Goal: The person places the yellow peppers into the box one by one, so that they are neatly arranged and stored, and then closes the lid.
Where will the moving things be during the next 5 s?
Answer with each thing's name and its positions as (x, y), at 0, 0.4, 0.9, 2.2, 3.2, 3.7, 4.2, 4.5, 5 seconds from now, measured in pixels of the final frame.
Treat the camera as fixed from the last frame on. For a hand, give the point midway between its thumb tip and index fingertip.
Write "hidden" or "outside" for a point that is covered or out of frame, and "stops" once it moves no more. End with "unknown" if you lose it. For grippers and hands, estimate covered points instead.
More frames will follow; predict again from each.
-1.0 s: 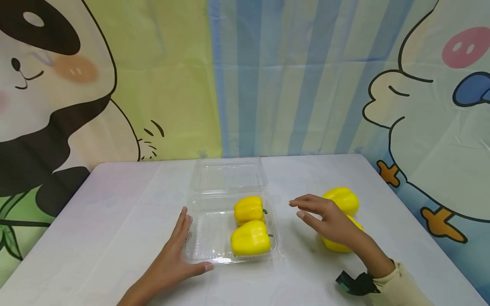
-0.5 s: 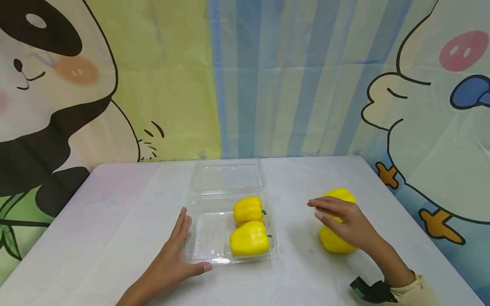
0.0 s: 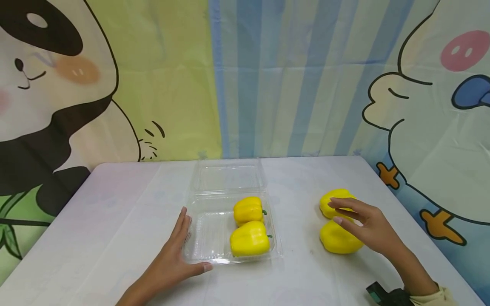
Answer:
yellow bell pepper: (341, 236) (341, 236) (341, 236) (340, 236) (330, 228) (318, 225) (311, 223) (307, 221) (302, 216)
right hand: (332, 211) (339, 215) (341, 222) (338, 230) (329, 223) (317, 220) (310, 218) (307, 218) (301, 212)

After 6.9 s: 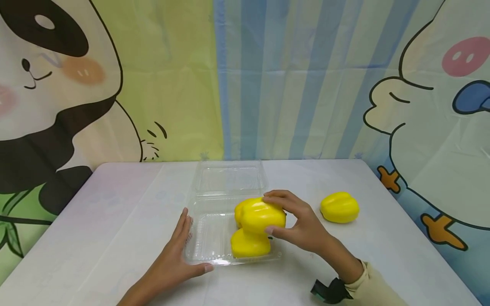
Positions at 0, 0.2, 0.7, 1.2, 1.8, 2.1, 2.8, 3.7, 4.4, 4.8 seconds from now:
yellow bell pepper: (263, 217) (257, 218) (239, 224) (224, 230) (207, 243) stops
right hand: (263, 216) (256, 218) (238, 224) (221, 231) (202, 243) stops

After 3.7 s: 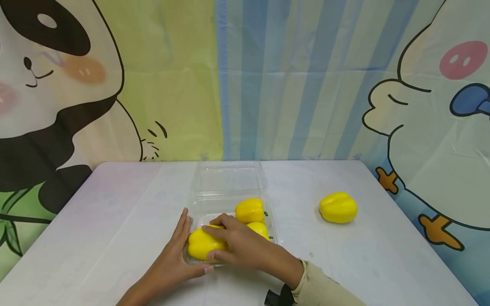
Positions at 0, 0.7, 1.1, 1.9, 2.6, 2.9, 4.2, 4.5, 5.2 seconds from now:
right hand: (202, 242) (202, 242) (202, 241) (202, 243) (201, 242) (203, 240) (215, 229) (222, 221) (256, 210)

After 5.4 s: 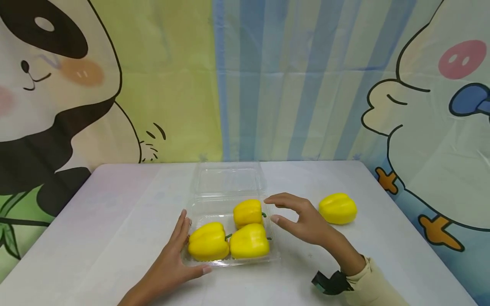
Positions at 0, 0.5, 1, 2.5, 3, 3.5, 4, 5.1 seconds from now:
right hand: (267, 211) (287, 207) (305, 205) (344, 195) (345, 197) (342, 202) (340, 204) (336, 204)

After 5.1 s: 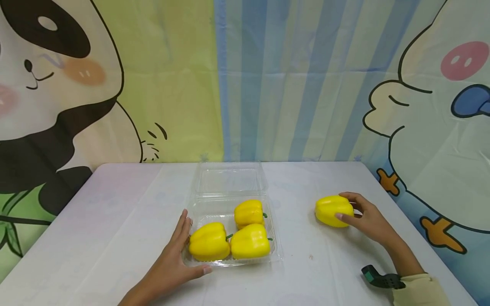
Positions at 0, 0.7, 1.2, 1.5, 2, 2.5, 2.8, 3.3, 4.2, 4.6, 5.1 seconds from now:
yellow bell pepper: (335, 212) (332, 206) (325, 201) (312, 198) (302, 196) (291, 194) (286, 192) (279, 186) (249, 193) (238, 193) (226, 196)
right hand: (337, 205) (336, 199) (329, 195) (317, 191) (304, 191) (294, 190) (290, 188) (281, 182) (253, 188) (239, 189) (226, 193)

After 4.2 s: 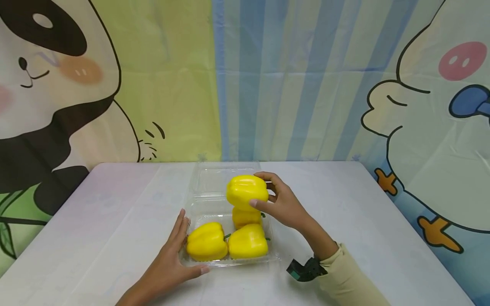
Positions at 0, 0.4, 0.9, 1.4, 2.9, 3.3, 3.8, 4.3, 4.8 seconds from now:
yellow bell pepper: (247, 193) (236, 193) (224, 196) (216, 200) (212, 208) stops
right hand: (251, 188) (237, 189) (224, 193) (217, 197) (213, 201) (214, 205) stops

